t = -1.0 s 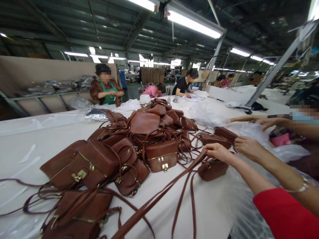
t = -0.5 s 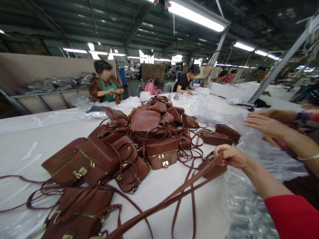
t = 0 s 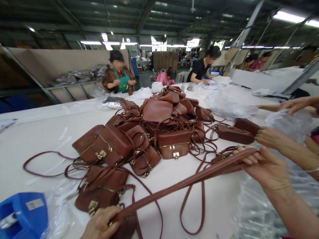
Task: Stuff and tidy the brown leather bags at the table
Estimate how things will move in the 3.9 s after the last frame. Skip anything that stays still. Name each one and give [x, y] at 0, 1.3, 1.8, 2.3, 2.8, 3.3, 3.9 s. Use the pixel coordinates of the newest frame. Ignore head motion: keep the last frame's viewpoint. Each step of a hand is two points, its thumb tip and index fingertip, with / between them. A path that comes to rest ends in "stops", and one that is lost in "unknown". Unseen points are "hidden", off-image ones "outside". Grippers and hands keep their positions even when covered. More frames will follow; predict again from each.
brown leather bag with long strap: [125, 226] outside [151, 177] outside outside outside outside
left hand: [119, 220]/[123, 219] [121, 223]/[120, 231] unknown
right hand: [258, 146]/[263, 161] [150, 179]/[149, 181] [139, 177]/[144, 173] [138, 168]/[143, 162] [116, 164]/[119, 167] [110, 162]/[118, 156] [118, 162]/[114, 152]

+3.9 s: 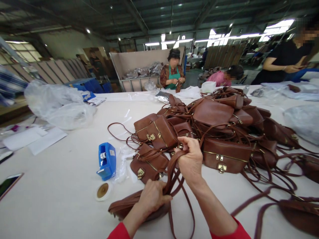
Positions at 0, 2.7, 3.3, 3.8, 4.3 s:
brown leather bag with long strap: [139, 206] [141, 210] [137, 215] [138, 213] [134, 213]
left hand: [170, 198]/[165, 196] [177, 205]/[175, 171] [139, 207]/[143, 200] [143, 207]/[139, 207] [142, 209]/[139, 207]
right hand: [179, 148]/[178, 139] [173, 175]/[171, 170] [147, 191]/[144, 192] [150, 194]/[145, 196] [145, 198]/[141, 201]

